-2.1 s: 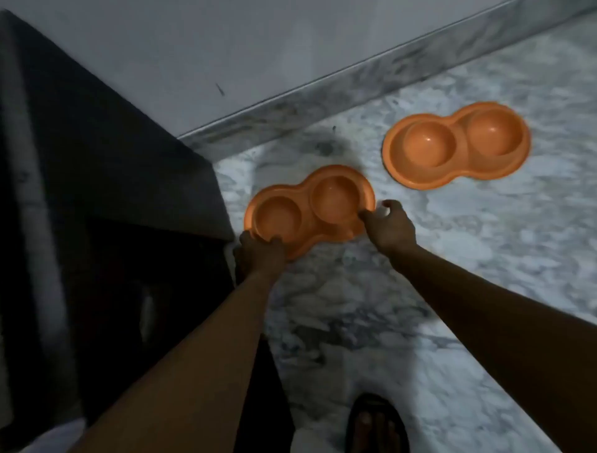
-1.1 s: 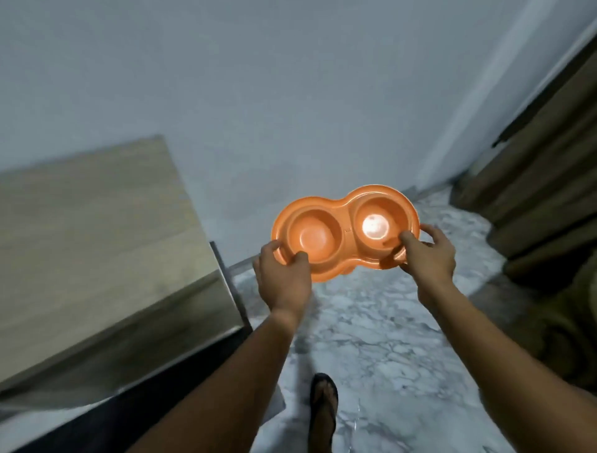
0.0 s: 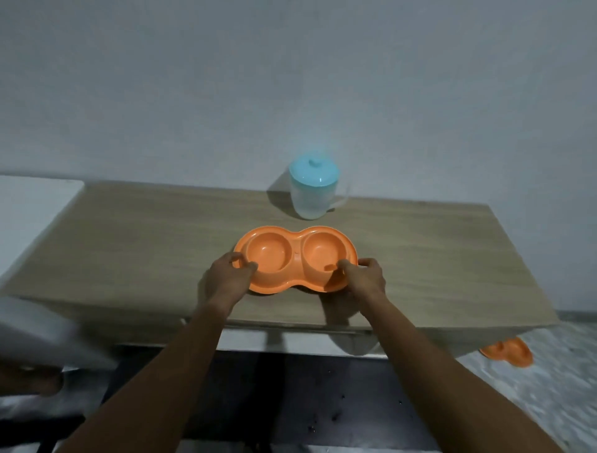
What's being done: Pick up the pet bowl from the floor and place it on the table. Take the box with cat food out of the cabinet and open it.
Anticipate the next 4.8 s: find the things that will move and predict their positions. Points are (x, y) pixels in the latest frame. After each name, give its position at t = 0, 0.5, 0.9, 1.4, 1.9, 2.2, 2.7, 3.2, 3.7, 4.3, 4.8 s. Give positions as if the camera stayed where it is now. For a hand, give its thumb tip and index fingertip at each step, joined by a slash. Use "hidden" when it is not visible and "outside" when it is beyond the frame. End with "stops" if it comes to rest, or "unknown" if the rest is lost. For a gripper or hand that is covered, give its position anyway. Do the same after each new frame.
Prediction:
orange double pet bowl: (296, 259) (278, 251) stops
clear plastic cat food box: hidden hidden hidden hidden (233, 312) (237, 315) (220, 375) (179, 266) (167, 242) (172, 251) (169, 250)
clear box lid with blue trim: hidden hidden hidden hidden hidden hidden (225, 361) (184, 256) (176, 239) (182, 246) (180, 245)
left hand: (257, 259)/(243, 253) (238, 246)/(228, 243) (214, 293)/(209, 279) (211, 364)/(209, 357) (214, 320)/(212, 320) (212, 322)/(215, 324) (196, 384)/(193, 374) (151, 279)/(145, 276) (144, 247)/(140, 246) (154, 241)/(164, 237) (169, 232)/(177, 228)
right hand: (340, 258)/(355, 260) (318, 250)/(332, 258) (296, 290)/(305, 288) (258, 369)/(262, 365) (254, 320)/(259, 312) (252, 319)/(254, 309) (242, 388)/(255, 367) (209, 281)/(220, 262) (198, 252)/(201, 254) (200, 243)/(208, 256) (164, 258)/(171, 273)

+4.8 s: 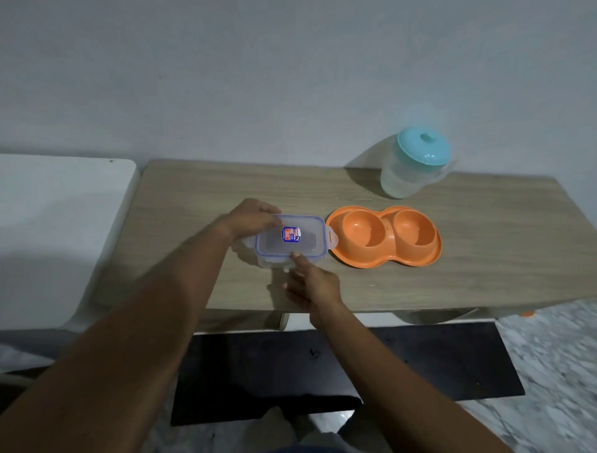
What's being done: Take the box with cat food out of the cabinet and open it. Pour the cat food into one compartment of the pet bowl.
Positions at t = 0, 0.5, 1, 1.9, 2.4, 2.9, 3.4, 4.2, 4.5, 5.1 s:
clear plastic cat food box: (291, 245) (290, 232) (291, 217) (289, 220) (289, 212) (359, 200) (417, 211) stops
clear box lid with blue trim: (291, 236) (291, 226) (292, 212) (292, 271) stops
left hand: (280, 223)/(281, 217) (293, 210)/(287, 220) (297, 192)/(283, 192) (298, 270)/(295, 269) (267, 222)/(271, 222) (324, 198)/(328, 199) (330, 243)/(329, 228) (336, 241)/(331, 234) (351, 229)/(335, 247) (354, 231)/(329, 230)
right hand: (292, 255)/(291, 269) (290, 241)/(288, 252) (290, 225)/(288, 235) (313, 274)/(309, 268) (314, 262)/(329, 255) (390, 202)/(378, 210) (431, 207)/(437, 200) (425, 202)/(450, 182) (423, 202)/(447, 181) (423, 204)/(445, 180)

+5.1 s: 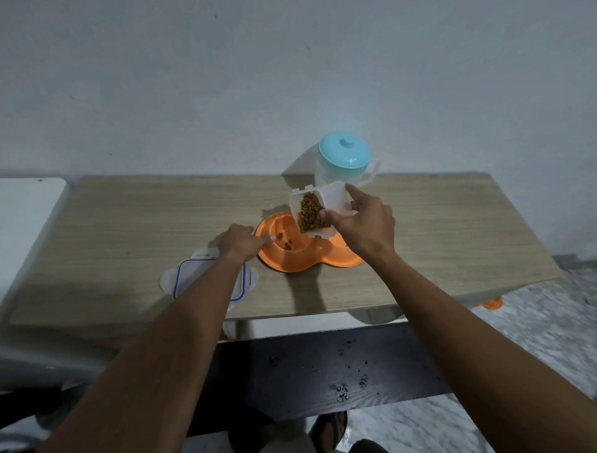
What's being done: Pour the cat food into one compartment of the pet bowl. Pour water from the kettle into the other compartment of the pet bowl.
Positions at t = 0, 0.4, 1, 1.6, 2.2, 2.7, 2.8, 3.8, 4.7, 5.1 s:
clear plastic cat food box: (321, 209) (320, 208) (317, 207) (322, 203) (319, 198) (300, 199) (293, 194) (266, 191) stops
clear pitcher with blue lid: (342, 162) (342, 162) (342, 162) (342, 162) (342, 162) (342, 162) (342, 162) (342, 162) (336, 167) (355, 170)
left hand: (277, 235)/(258, 236) (277, 235)/(264, 247) stops
right hand: (323, 206)/(349, 181) (322, 207)/(347, 179) (319, 204)/(346, 181) (331, 198)/(354, 192) (340, 195)/(352, 198) (326, 195)/(325, 203) (320, 188)/(317, 194) (300, 183)/(303, 186) (359, 157)/(357, 173) (377, 155)/(374, 175)

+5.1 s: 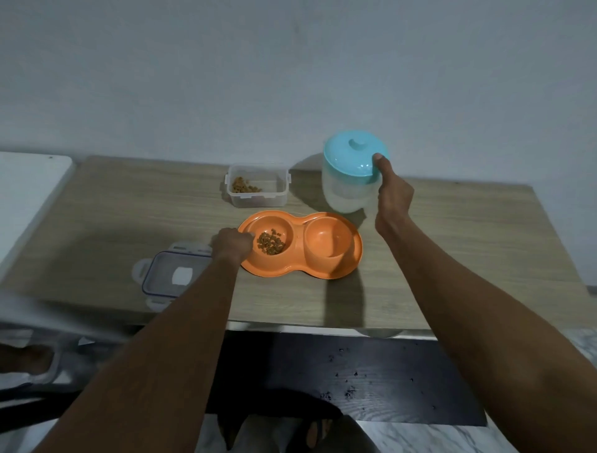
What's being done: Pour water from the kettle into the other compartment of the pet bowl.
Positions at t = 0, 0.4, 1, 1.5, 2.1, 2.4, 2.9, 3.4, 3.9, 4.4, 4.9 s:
clear pitcher with blue lid: (354, 172) (376, 216) (378, 258) (377, 257) (380, 261) (381, 263) (380, 261) (379, 260) (380, 221) (336, 167) (327, 164)
left hand: (253, 232)/(245, 244) (251, 235)/(242, 244) (252, 238)/(242, 243) (253, 236)/(243, 242) (253, 237)/(243, 241) (254, 235)/(242, 241) (253, 236)/(242, 242) (253, 238)/(244, 243) (251, 239)/(244, 243) (251, 234)/(246, 242) (258, 231)/(246, 231)
right hand: (372, 158)/(371, 180) (399, 194)/(409, 222) (391, 225)/(408, 259) (383, 218)/(400, 250) (383, 222)/(405, 249) (385, 223)/(407, 257) (386, 222)/(412, 249) (391, 219)/(410, 252) (405, 188)/(432, 229) (359, 143)/(361, 170) (361, 144)/(354, 163)

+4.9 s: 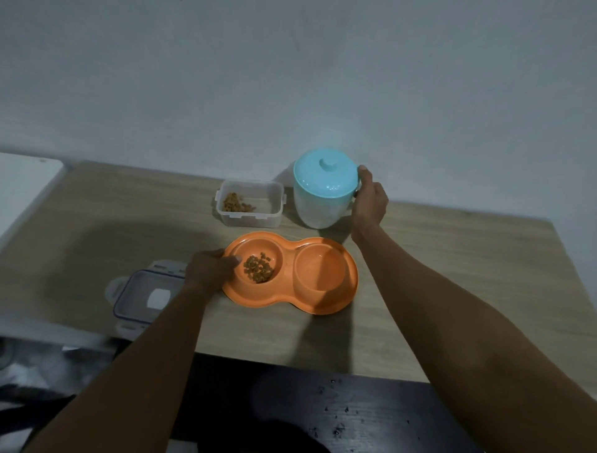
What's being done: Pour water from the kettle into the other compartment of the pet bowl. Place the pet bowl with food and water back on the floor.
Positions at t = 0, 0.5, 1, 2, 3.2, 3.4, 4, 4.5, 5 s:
orange double pet bowl: (289, 272) (289, 273) (299, 272) outside (501, 352) (473, 352) (466, 354) stops
orange double pet bowl: (534, 369) (534, 369) (534, 369) (534, 369) (534, 369) (534, 369) (534, 369) (529, 360) (582, 367)
left hand: (243, 257)/(233, 253) (242, 255)/(237, 267) (249, 258)/(238, 259) outside (479, 349)/(466, 339) (452, 349)/(439, 339) (465, 343)/(455, 331) (504, 356)/(493, 346) (556, 364)/(537, 343)
right hand: (362, 169)/(353, 188) (337, 274)/(355, 275) (354, 279)/(370, 278) outside (529, 359)/(528, 356) (496, 358)/(497, 362) (499, 354)/(499, 361) (540, 367)/(546, 375) outside

